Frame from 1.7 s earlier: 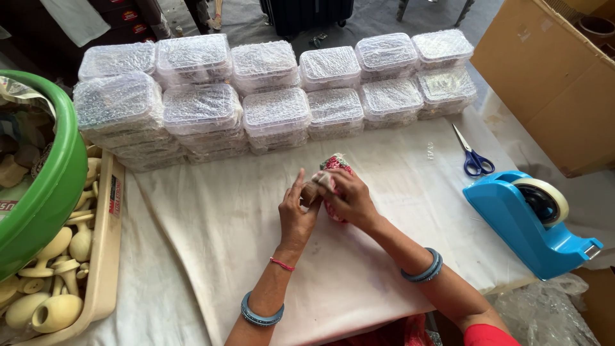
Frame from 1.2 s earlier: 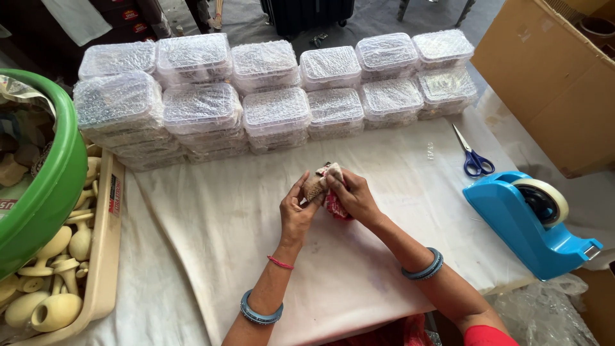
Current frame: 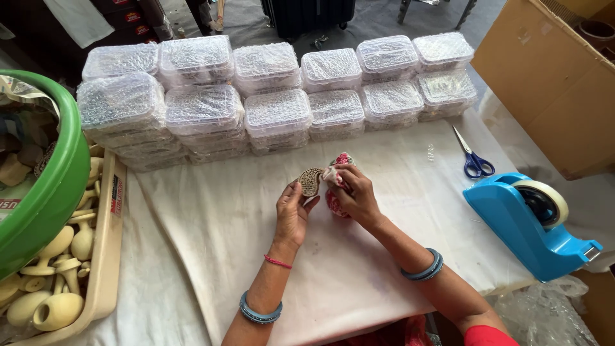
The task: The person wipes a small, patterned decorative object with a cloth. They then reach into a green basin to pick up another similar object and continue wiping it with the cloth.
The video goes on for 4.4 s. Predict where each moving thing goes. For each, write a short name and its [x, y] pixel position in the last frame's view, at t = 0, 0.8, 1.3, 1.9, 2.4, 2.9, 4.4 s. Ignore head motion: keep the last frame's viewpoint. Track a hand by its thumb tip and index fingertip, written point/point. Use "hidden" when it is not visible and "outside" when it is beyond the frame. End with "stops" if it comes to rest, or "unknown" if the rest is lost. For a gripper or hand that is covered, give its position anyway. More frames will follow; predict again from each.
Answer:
red and white patterned cloth: [336, 183] [334, 181] [336, 184] [336, 200] [329, 202] [322, 218] [313, 204]
paisley-shaped carved wooden block: [309, 182] [318, 180] [306, 178] [317, 184] [301, 182] [297, 179] [404, 183]
left hand: [295, 184]/[301, 180] [316, 192]/[315, 181] [301, 187]/[304, 177] [315, 191]/[315, 173] [303, 185]/[300, 172] [289, 179]/[286, 165] [209, 180]/[201, 161]
right hand: [332, 182]/[328, 172] [320, 194]/[325, 178] [330, 182]/[331, 171] [321, 203]/[316, 186] [317, 197]/[327, 193] [326, 192]/[327, 174] [321, 202]/[308, 182]

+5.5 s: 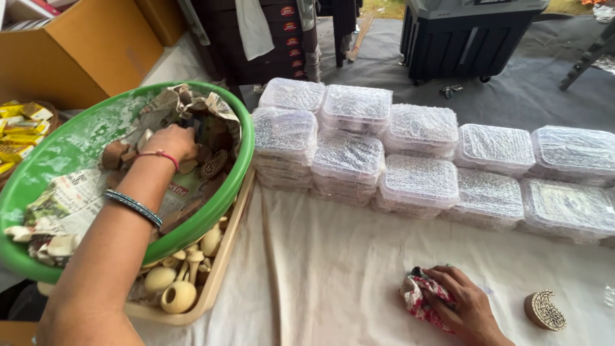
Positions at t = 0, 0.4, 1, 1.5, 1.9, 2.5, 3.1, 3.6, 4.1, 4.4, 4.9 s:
red and white patterned cloth: [424, 296] [428, 296] [429, 297] [437, 303] [487, 302] [450, 295] [472, 292] [474, 295] [467, 285] [472, 308] [478, 302]
ornate carved wooden block: hidden hidden hidden [319, 151] [416, 248] [445, 273] [444, 280] [444, 280] [425, 264] [449, 275] [457, 275]
left hand: [193, 148]/[189, 136] [195, 138]/[192, 130] [191, 149]/[187, 136] [312, 163]/[325, 121] [407, 231]/[428, 231] [427, 249]/[455, 260] [430, 251]/[457, 272] [432, 250]/[457, 271] [412, 235]/[439, 251] [440, 258]/[462, 266] [451, 262]/[470, 265]
right hand: [430, 298]/[427, 271] [434, 298]/[432, 272] [434, 296]/[431, 271] [435, 312]/[438, 280] [478, 312]/[484, 296] [447, 306]/[453, 293] [474, 297]/[479, 285] [477, 305]/[481, 290] [483, 306]/[487, 279] [451, 311]/[460, 294] [456, 310]/[455, 301]

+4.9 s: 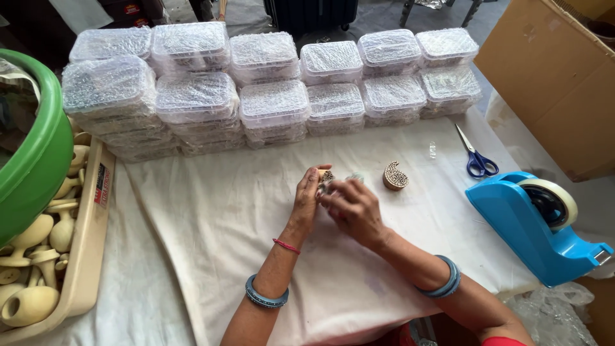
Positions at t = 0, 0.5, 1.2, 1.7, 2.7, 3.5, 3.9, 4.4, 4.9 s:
red and white patterned cloth: [336, 188] [331, 190] [332, 193] [329, 194] [336, 190] [354, 188] [349, 189] [360, 180] [336, 196]
ornate carved wooden block: [324, 179] [318, 178] [311, 181] [318, 182] [321, 180] [331, 176] [328, 176] [319, 182] [316, 179]
left hand: [315, 170]/[332, 167] [308, 167]/[325, 165] [293, 165]/[314, 172] [298, 167]/[324, 171] [312, 169]/[322, 165] [323, 173]/[329, 170] [324, 174]/[327, 169] [314, 184]/[311, 174] [312, 185]/[303, 179]
right hand: [329, 205]/[322, 197] [323, 208]/[317, 201] [324, 214]/[314, 203] [324, 209]/[318, 202] [329, 187]/[332, 164] [350, 173]/[347, 167] [334, 193]/[338, 164] [359, 169]/[361, 165] [329, 191]/[327, 177]

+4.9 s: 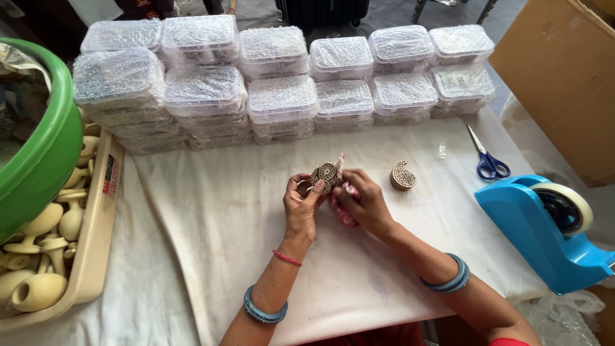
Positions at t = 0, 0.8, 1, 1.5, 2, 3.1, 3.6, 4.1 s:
left hand: [321, 183]/[312, 177] [313, 180]/[315, 173] [314, 180]/[315, 171] [314, 181]/[321, 177] [326, 187]/[318, 168] [328, 189]/[321, 176] [337, 194]/[324, 173] [336, 195]/[313, 159]
right hand: [337, 190]/[336, 175] [348, 179]/[353, 167] [344, 195]/[340, 181] [337, 198]/[339, 187] [333, 197]/[340, 173] [338, 197]/[337, 170] [343, 204]/[335, 183] [345, 196]/[342, 171]

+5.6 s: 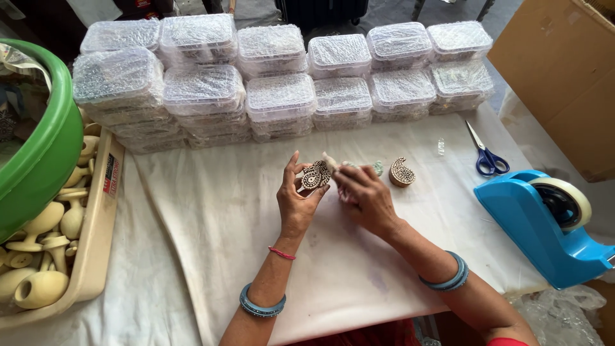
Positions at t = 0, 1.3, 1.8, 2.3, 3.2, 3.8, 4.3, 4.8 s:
red and white patterned cloth: [344, 181] [352, 194] [348, 187] [349, 186] [343, 187] [350, 200] [358, 192] [356, 194]
ornate carved wooden block: [315, 176] [328, 183] [331, 183] [332, 185] [326, 179] [322, 175] [333, 179] [329, 176]
left hand: [328, 185]/[297, 152] [336, 199]/[326, 155] [342, 195]/[322, 154] [340, 196]/[322, 154] [333, 192]/[313, 150] [334, 188]/[312, 152] [339, 195]/[325, 154] [322, 180]/[323, 164]
right hand: [345, 194]/[336, 171] [345, 179]/[340, 168] [348, 183]/[347, 166] [345, 193]/[345, 175] [342, 202]/[334, 188] [345, 186]/[344, 177] [354, 171]/[345, 161] [347, 180]/[347, 165]

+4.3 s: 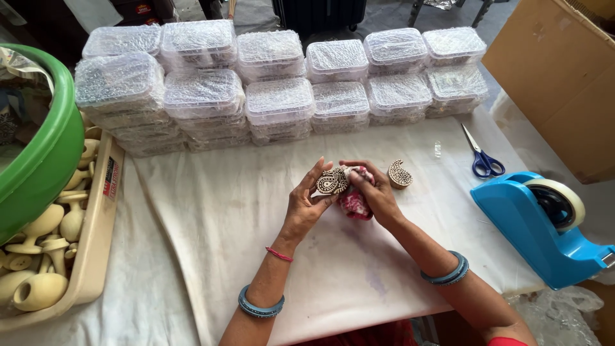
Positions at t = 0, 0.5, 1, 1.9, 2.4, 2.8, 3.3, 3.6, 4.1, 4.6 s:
red and white patterned cloth: [356, 195] [353, 197] [350, 201] [349, 204] [349, 202] [348, 198] [354, 200] [359, 196] [339, 193] [341, 188]
ornate carved wooden block: [332, 182] [327, 179] [326, 179] [326, 187] [326, 189] [325, 186] [330, 183] [320, 184] [320, 188] [325, 189]
left hand: [337, 198]/[323, 157] [320, 183]/[321, 168] [323, 183]/[323, 164] [320, 182]/[314, 160] [338, 196]/[311, 154] [336, 193]/[308, 153] [338, 189]/[338, 180] [330, 188]/[321, 174] [330, 191]/[320, 178] [321, 180]/[323, 172]
right hand: [352, 174]/[343, 164] [345, 183]/[345, 168] [348, 192]/[343, 181] [346, 191]/[343, 181] [339, 189]/[338, 178] [338, 193]/[337, 177] [342, 185]/[342, 174] [351, 179]/[351, 171] [340, 202]/[332, 181] [339, 198]/[335, 173]

